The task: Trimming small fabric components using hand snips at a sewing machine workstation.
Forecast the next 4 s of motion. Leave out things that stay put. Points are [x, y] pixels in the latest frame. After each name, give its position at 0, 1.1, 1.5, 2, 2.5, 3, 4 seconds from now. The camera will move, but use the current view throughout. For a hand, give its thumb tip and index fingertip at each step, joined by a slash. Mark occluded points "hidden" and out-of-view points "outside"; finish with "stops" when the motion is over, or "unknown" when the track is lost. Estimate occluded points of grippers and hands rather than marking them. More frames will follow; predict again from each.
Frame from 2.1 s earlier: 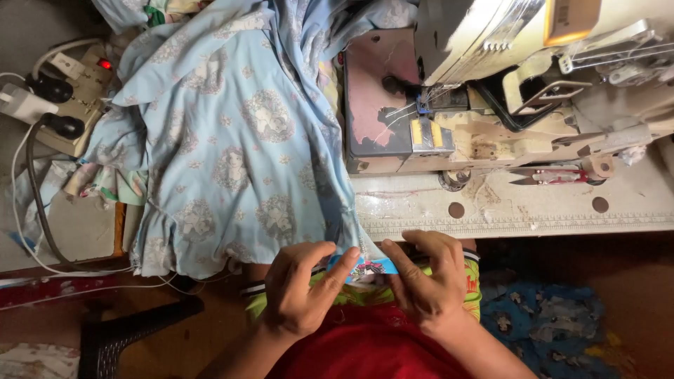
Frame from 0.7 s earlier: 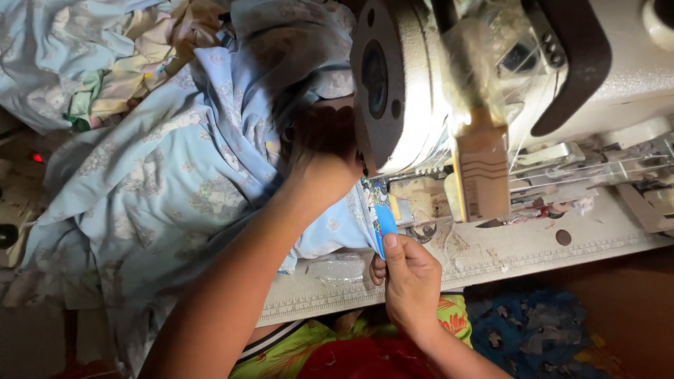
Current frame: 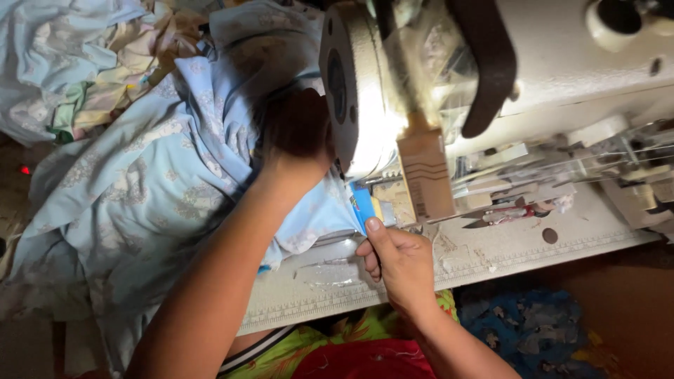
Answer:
light blue printed garment with bright blue cuffs: [179, 179] [165, 186] [148, 205] [152, 207] [188, 188] [193, 179] [211, 198]
black smartphone: hidden [436, 222] [450, 217] [437, 234] [445, 229] stops
left hand: [343, 123]/[344, 110] [327, 175]/[329, 167] [319, 189]/[319, 185] [294, 168]/[283, 190] [299, 196]/[305, 199] [290, 193]/[270, 202] [317, 237]/[310, 235]
right hand: [372, 222]/[359, 254] [417, 231]/[469, 171] [417, 237]/[475, 195] [397, 250]/[458, 220] [444, 262]/[457, 251] [442, 242]/[440, 239] [429, 262]/[427, 253]

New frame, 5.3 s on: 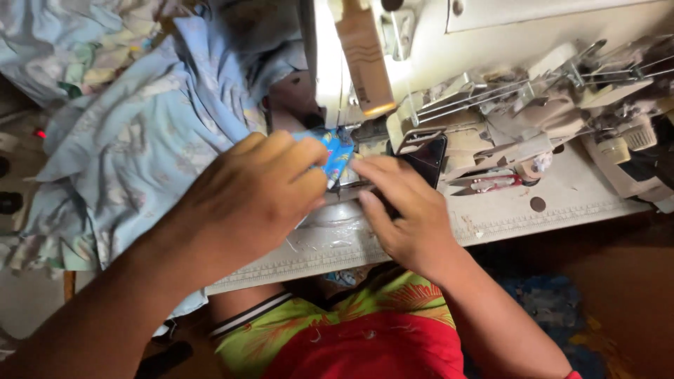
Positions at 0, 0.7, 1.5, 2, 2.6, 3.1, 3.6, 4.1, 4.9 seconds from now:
light blue printed garment with bright blue cuffs: [163, 137] [162, 136] [186, 124] [185, 127] [181, 126] [176, 129] [172, 126] [172, 122] [182, 127]
left hand: [312, 198]/[299, 200] [336, 198]/[317, 203] [321, 197]/[311, 205] [329, 201]/[316, 215] [326, 197]/[314, 209] [324, 188]/[313, 194] [314, 170]/[314, 174] [315, 164]/[306, 178] [320, 187]/[317, 199]
right hand: [364, 193]/[355, 164] [338, 225]/[348, 241] [339, 242]/[346, 241] [339, 232]/[340, 224] [337, 233]/[344, 234] [343, 224]/[343, 222] [341, 227]/[346, 225] [338, 214]/[342, 201] [339, 231]/[345, 221]

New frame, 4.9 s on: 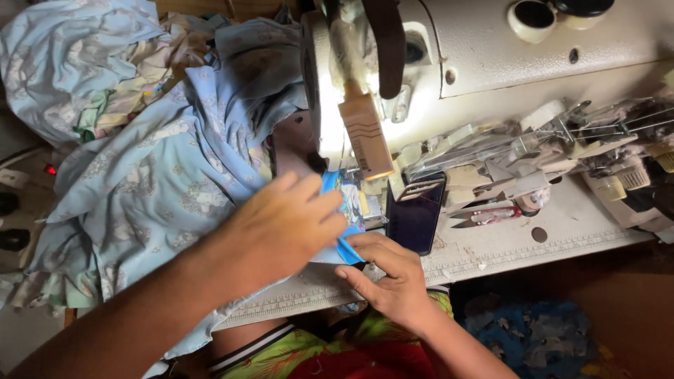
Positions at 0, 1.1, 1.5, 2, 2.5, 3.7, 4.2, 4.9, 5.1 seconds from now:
light blue printed garment with bright blue cuffs: [184, 174] [183, 170] [183, 174] [175, 177] [200, 175] [208, 184] stops
left hand: [320, 227]/[317, 239] [342, 233]/[328, 261] [349, 232]/[320, 244] [323, 160]/[310, 170] [321, 162]/[304, 181] [322, 165]/[308, 165] [318, 165]/[305, 167] [323, 165]/[307, 167] [324, 163]/[307, 168]
right hand: [339, 270]/[345, 259] [354, 253]/[351, 242] [349, 236]/[348, 223] [402, 258]/[401, 245] [411, 245]/[413, 225] [454, 235]/[458, 221] [445, 243]/[453, 226] [408, 268]/[404, 264] [404, 268]/[401, 261]

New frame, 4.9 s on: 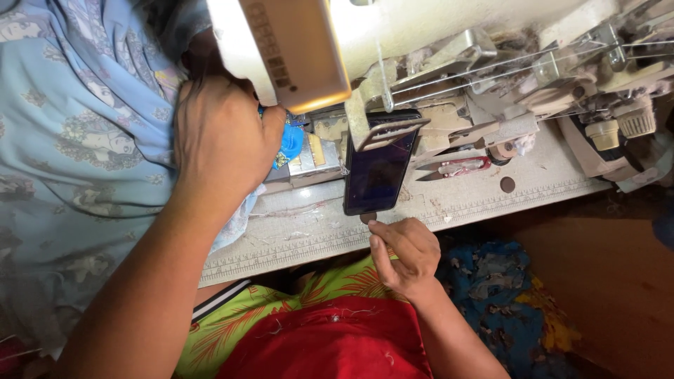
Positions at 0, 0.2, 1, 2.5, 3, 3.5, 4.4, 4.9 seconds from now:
light blue printed garment with bright blue cuffs: [95, 126] [91, 128] [91, 129] [54, 122] [68, 117] [40, 145] [12, 191] [24, 203]
red-handled thread snips: [455, 167] [455, 167] [455, 167] [455, 167] [455, 167] [455, 167] [363, 231] [298, 203]
left hand: [271, 104]/[250, 107] [273, 101]/[250, 109] [274, 102]/[250, 112] [278, 108]/[266, 100] [279, 103]/[267, 111] [249, 79]/[215, 46] [209, 223]/[197, 234] [216, 244]/[215, 252]

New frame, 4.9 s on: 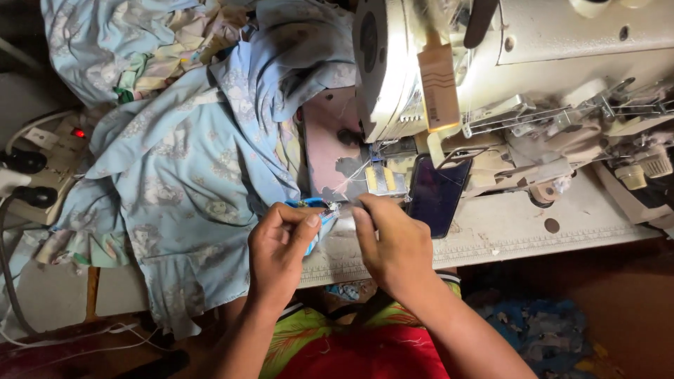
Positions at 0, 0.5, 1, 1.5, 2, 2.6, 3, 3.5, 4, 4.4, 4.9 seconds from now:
light blue printed garment with bright blue cuffs: [211, 174] [214, 172] [220, 165] [224, 170] [223, 169] [225, 180] [211, 174] [209, 181] [206, 179] [207, 178] [205, 172]
red-handled thread snips: [363, 208] [402, 219] [403, 236] [428, 282] [421, 279] [390, 258] [370, 247] [369, 273] [378, 266] [380, 264] [366, 256]
left hand: [314, 219]/[311, 227] [326, 245]/[319, 252] [343, 247]/[339, 245] [333, 252]/[333, 249] [328, 240]/[329, 241] [343, 247]/[345, 247] [344, 250]/[345, 253] [341, 250]/[345, 250] [342, 259]/[340, 251] [336, 244]/[344, 249] [338, 237]/[346, 234]
right hand: [352, 212]/[355, 196] [375, 217]/[377, 233] [378, 227]/[375, 232] [416, 264]/[417, 249] [433, 275]/[416, 244] [374, 261]/[385, 249] [359, 249]/[371, 241] [372, 254]/[368, 239] [359, 262]/[347, 255] [362, 261]/[355, 261] [364, 254]/[381, 243]

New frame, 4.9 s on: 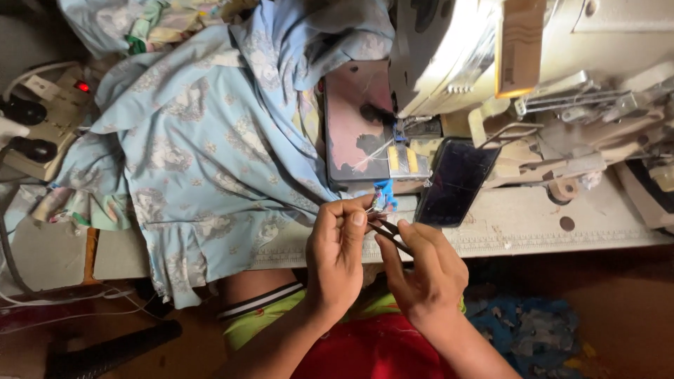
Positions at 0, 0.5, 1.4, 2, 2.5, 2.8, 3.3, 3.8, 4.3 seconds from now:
light blue printed garment with bright blue cuffs: [221, 137] [220, 140] [237, 154] [222, 141] [222, 147] [222, 146] [218, 152] [238, 149] [238, 146]
black smartphone: [456, 183] [456, 183] [456, 183] [461, 181] [474, 152] [473, 138] [480, 137] stops
red-handled thread snips: [396, 238] [385, 228] [526, 214] [545, 241] [545, 241] [532, 228] [518, 215] [381, 272] [428, 228]
left hand: [358, 217]/[364, 215] [349, 214]/[354, 207] [203, 288]/[200, 303] [133, 279]/[125, 275] [144, 297]/[148, 286] [156, 317]/[157, 286] [322, 328]/[330, 283] [330, 292]/[333, 237] [343, 299]/[344, 239]
right hand: [381, 238]/[401, 228] [374, 223]/[389, 216] [525, 214]/[522, 210] [416, 217]/[486, 181] [446, 193]/[479, 149] [450, 171]/[474, 142] [528, 208]/[527, 197] [383, 274]/[394, 258] [419, 239]/[426, 222]

